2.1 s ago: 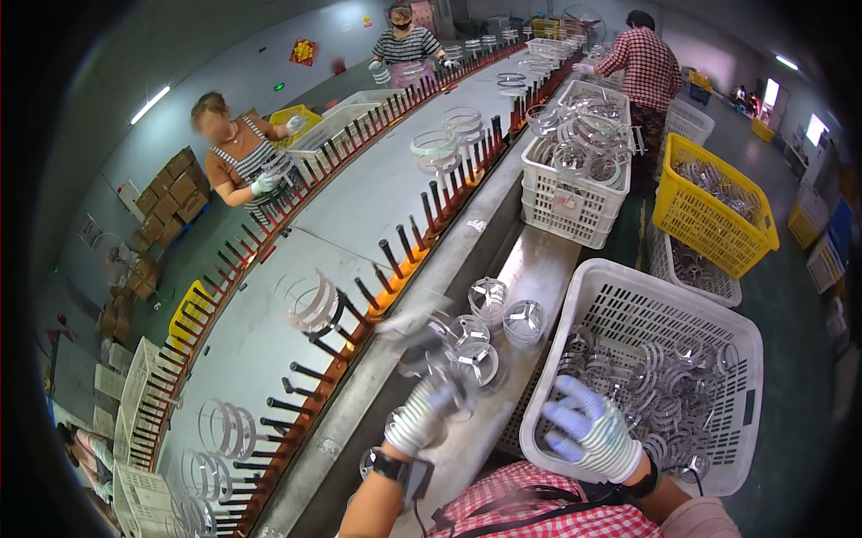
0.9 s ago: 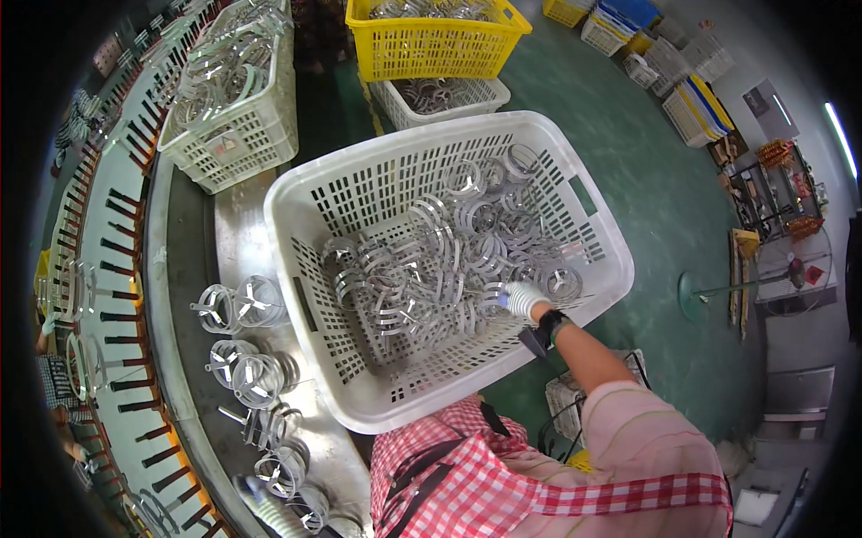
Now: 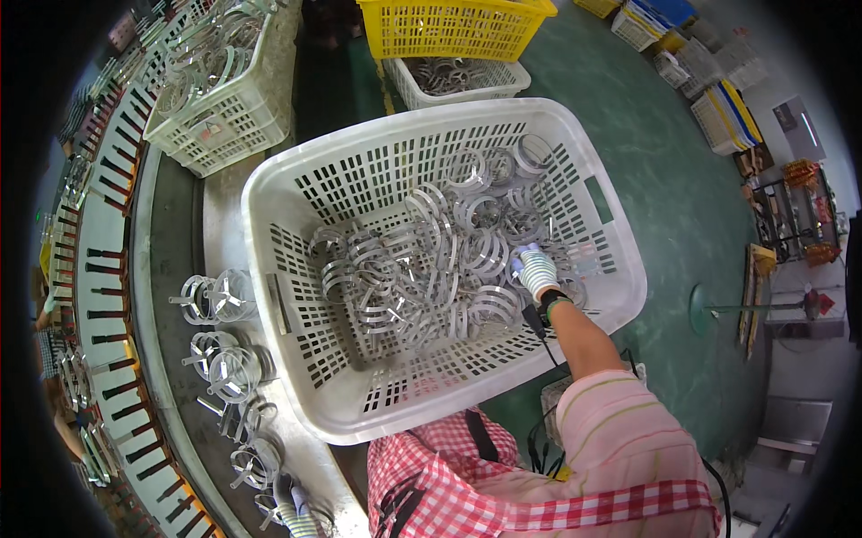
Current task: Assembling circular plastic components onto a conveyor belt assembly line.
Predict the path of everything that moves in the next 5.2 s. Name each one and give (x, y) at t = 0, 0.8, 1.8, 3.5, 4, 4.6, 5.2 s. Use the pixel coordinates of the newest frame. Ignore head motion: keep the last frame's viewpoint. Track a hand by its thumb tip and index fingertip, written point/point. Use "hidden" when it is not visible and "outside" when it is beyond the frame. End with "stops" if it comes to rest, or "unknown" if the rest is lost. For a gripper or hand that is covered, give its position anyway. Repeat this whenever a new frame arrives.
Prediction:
clear plastic ring component: hidden (295, 407) (291, 489) (222, 416) (134, 438) (167, 495) (202, 512)
left hand: (298, 492)/(287, 480) (354, 427)/(360, 395) (284, 503)/(291, 485) (232, 455)/(227, 445) (149, 459)/(151, 458) (178, 497)/(181, 495) (208, 517)/(213, 521)
right hand: (517, 263)/(522, 255) (372, 444)/(360, 432) (520, 240)/(520, 238) (253, 530)/(224, 521) (397, 387)/(391, 374) (420, 385)/(423, 380) (420, 386)/(424, 380)

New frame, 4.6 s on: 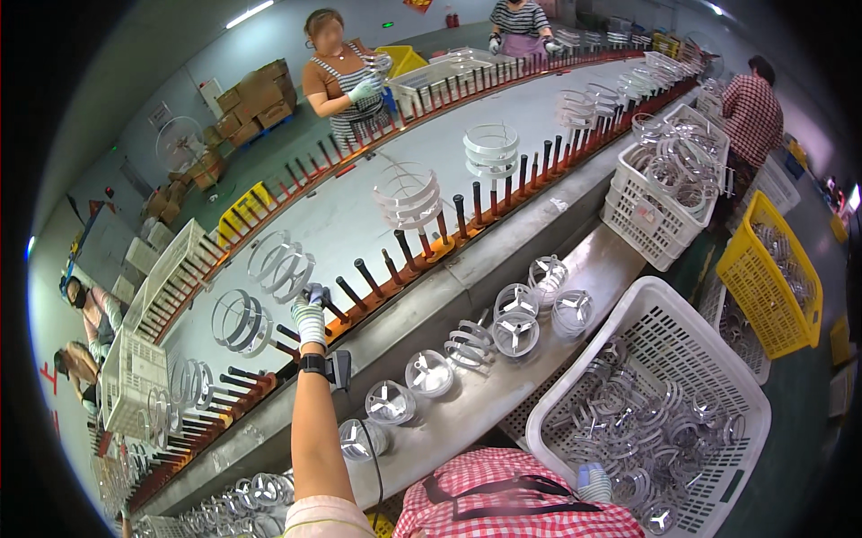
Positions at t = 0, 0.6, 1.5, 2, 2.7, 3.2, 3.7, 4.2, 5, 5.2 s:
clear plastic ring component: (280, 265) (265, 308) (185, 421) stops
small black peg cap: hidden hidden hidden hidden hidden (277, 206) (235, 495) (191, 466) (167, 454) (159, 451)
left hand: (318, 286)/(317, 290) (294, 323)/(285, 328) (373, 411)/(374, 396) (441, 448)/(464, 435) (385, 378)/(391, 346) (359, 409)/(368, 378) (264, 494)/(254, 479) (206, 457)/(204, 453) (182, 453)/(175, 451) (208, 480)/(205, 475)
right hand: (583, 473)/(584, 473) (582, 474)/(584, 474) (565, 415)/(561, 422) (388, 185)/(393, 187) (483, 210)/(486, 208) (281, 209)/(287, 212) (260, 482)/(273, 495) (241, 486)/(250, 479) (277, 485)/(284, 482) (295, 474)/(303, 474)

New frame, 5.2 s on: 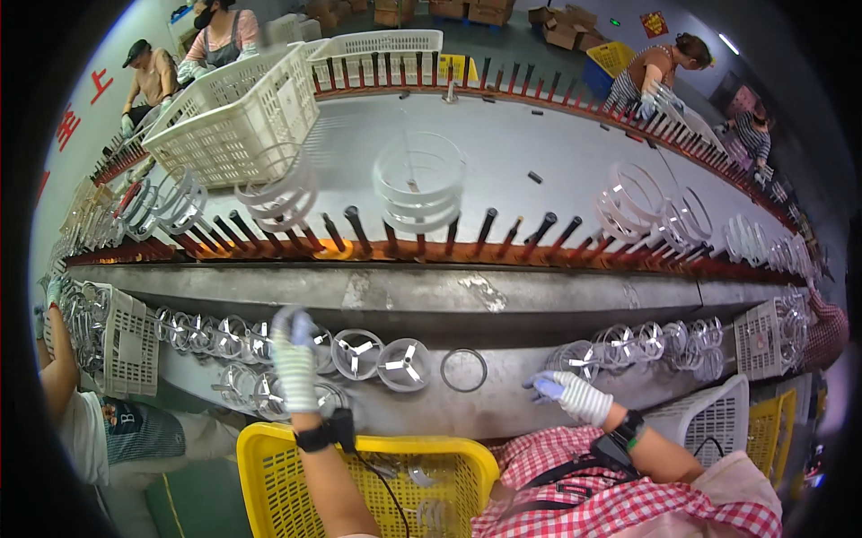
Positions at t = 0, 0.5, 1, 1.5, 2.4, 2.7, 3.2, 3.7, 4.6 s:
clear plastic ring component: (572, 363) (572, 363) (576, 362) (590, 392) (675, 224) (635, 209) hidden hidden hidden
clear plastic ring component: (404, 364) (415, 372) (559, 316) (671, 216) (803, 248) (803, 248) hidden hidden hidden
left hand: (308, 318)/(300, 305) (400, 373)/(391, 363) (513, 384)/(508, 371) (576, 232)/(563, 225) (505, 364)/(491, 346) (517, 379)/(504, 359) (596, 397)/(592, 374) (650, 438)/(647, 426) (708, 453)/(700, 447)
right hand: (539, 385)/(525, 386) (541, 406)/(537, 406) (585, 366)/(589, 357) (644, 384)/(634, 385) (658, 246)/(656, 233) (640, 247)/(636, 246) (661, 415)/(662, 404) (706, 452)/(701, 453) (673, 440)/(666, 440)

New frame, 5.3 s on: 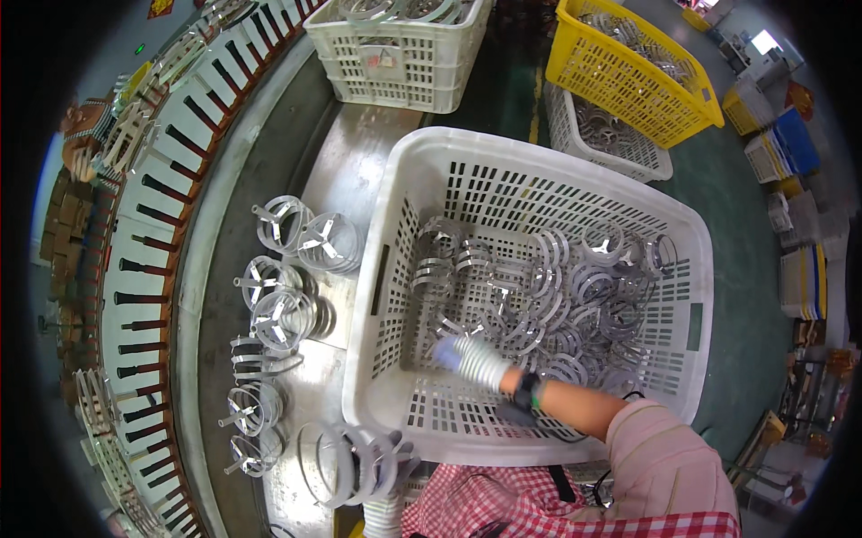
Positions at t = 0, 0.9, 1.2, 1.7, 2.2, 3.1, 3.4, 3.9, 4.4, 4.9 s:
clear plastic ring component: (347, 464) (114, 402) (103, 363) hidden hidden hidden hidden hidden hidden hidden
clear plastic ring component: hidden (434, 331) (453, 337) (426, 411) (351, 416) hidden hidden (274, 449) (134, 301) (103, 275)
clear plastic ring component: hidden hidden hidden hidden hidden hidden hidden (587, 354) (585, 374) (545, 426)
left hand: (395, 461)/(388, 443) (142, 386)/(136, 374) (134, 353)/(130, 349) (316, 428)/(301, 389) (347, 478)/(360, 460) (361, 494)/(371, 477) (360, 511)/(363, 491) (331, 484)/(340, 442) (170, 293)/(158, 286) (133, 294)/(137, 299)
right hand: (444, 356)/(441, 352) (445, 329)/(447, 326) (469, 340)/(471, 338) (447, 427)/(446, 407) (582, 352)/(582, 348) (567, 350)/(564, 346) (587, 351)/(587, 348) (626, 357)/(633, 337) (610, 393)/(608, 385) (574, 429)/(573, 421)

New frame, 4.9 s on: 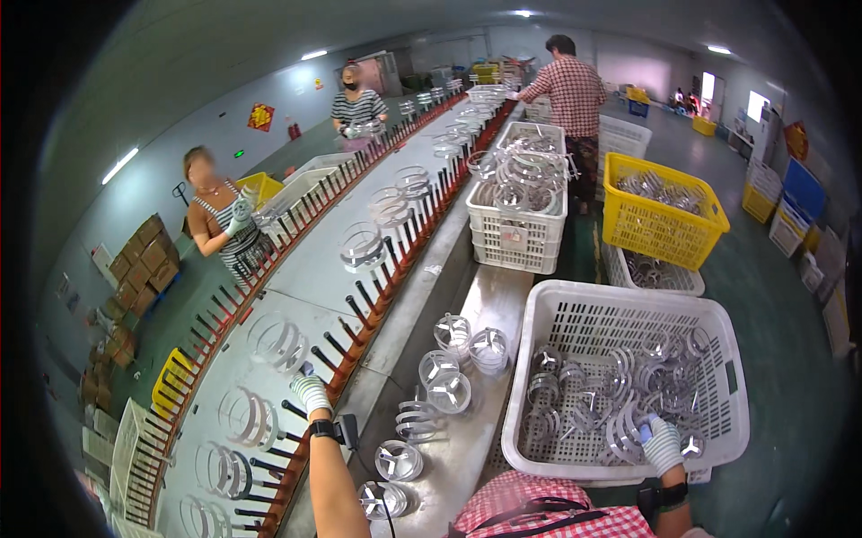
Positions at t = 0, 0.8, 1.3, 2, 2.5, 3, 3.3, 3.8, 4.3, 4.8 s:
clear plastic ring component: (628, 433) (569, 437) (538, 418) (506, 465) (508, 453) (328, 320) (287, 331) (248, 371) (238, 390) outside
clear plastic ring component: hidden hidden hidden hidden hidden (667, 426) (655, 442) (638, 433) (653, 433) (627, 443)
left hand: (307, 367)/(303, 374) (527, 485)/(526, 463) (537, 462)/(538, 467) (523, 498)/(531, 498) (510, 465)/(513, 462) (354, 340)/(345, 330) (314, 340)/(308, 334) (265, 370)/(262, 365) (271, 399)/(270, 402) (464, 468)/(441, 441)
right hand: (646, 426)/(644, 424) (577, 445)/(572, 433) (690, 403)/(688, 400) (683, 444)/(684, 444) (709, 419)/(709, 421) (685, 412)/(687, 415) (668, 429)/(673, 433) (637, 429)/(641, 428) (624, 441)/(626, 442) (607, 456)/(610, 454)

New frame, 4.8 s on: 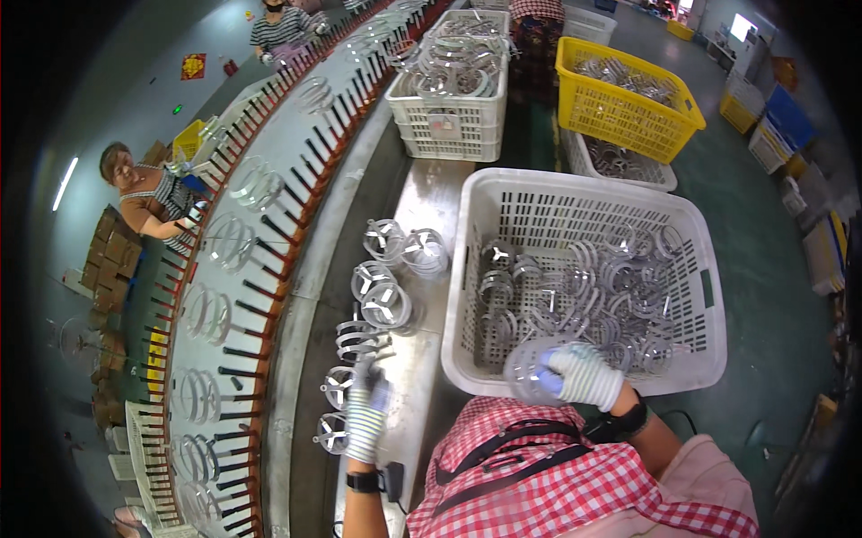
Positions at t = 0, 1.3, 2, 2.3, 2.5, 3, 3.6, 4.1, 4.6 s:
clear plastic ring component: (536, 370) (389, 448) (259, 249) (214, 283) (187, 304) (188, 372) hidden hidden hidden
clear plastic ring component: hidden hidden (521, 303) (534, 288) (526, 288) (476, 277) (403, 354) (380, 429) (387, 352)
clear plastic ring component: hidden hidden hidden hidden hidden hidden (491, 251) (491, 251) (522, 256)
left hand: (392, 389)/(368, 361) (432, 485)/(441, 485) (302, 304)/(299, 296) (248, 303)/(246, 308) (231, 329)/(226, 330) (421, 341)/(394, 308) (428, 381)/(436, 385) (448, 462)/(448, 461) (435, 369)/(439, 371)
right hand: (542, 374)/(548, 370) (497, 324)/(498, 325) (537, 297)/(537, 295) (557, 289)/(559, 288) (548, 284)/(551, 284) (518, 270)/(513, 272) (525, 280)/(524, 284) (491, 310)/(487, 314) (537, 277)/(533, 281)

